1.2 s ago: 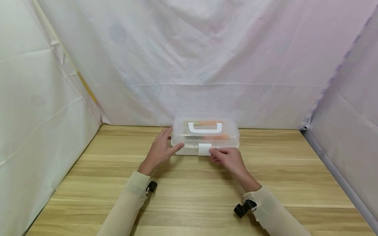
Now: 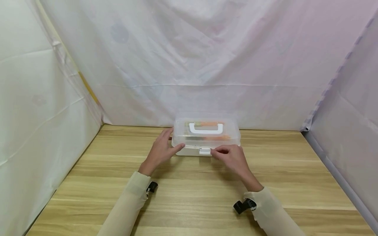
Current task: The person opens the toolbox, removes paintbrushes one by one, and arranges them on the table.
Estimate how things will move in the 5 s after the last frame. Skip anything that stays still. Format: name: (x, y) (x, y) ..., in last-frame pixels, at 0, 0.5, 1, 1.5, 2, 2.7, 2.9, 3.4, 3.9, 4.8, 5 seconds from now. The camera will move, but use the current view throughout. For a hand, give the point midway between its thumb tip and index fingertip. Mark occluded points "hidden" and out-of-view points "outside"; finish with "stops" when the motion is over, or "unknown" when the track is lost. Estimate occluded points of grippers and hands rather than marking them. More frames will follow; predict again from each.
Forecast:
left hand: (180, 137) (180, 136) (180, 137) (180, 136) (179, 137) (180, 139) (181, 140) (179, 143) (178, 144) stops
right hand: (212, 153) (212, 162) (220, 151) (240, 133) (237, 137) (234, 140) (235, 140) (236, 142) (237, 144) stops

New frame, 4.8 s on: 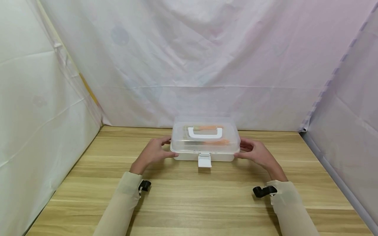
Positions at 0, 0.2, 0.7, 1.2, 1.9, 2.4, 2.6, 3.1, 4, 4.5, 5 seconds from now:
left hand: (177, 146) (177, 146) (176, 145) (175, 143) (174, 140) (173, 139) (172, 139) stops
right hand: (237, 147) (237, 147) (237, 146) (238, 144) (240, 142) (240, 140) stops

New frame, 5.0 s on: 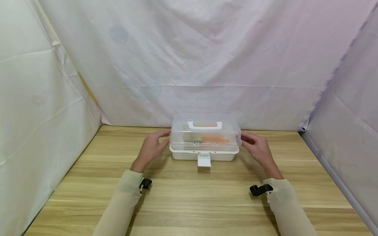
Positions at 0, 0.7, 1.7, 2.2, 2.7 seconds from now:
white plastic toolbox with clear lid: (205, 141) (205, 142) (205, 145) (205, 150) (205, 150)
left hand: (171, 135) (171, 134) (170, 130) (168, 128) (168, 127)

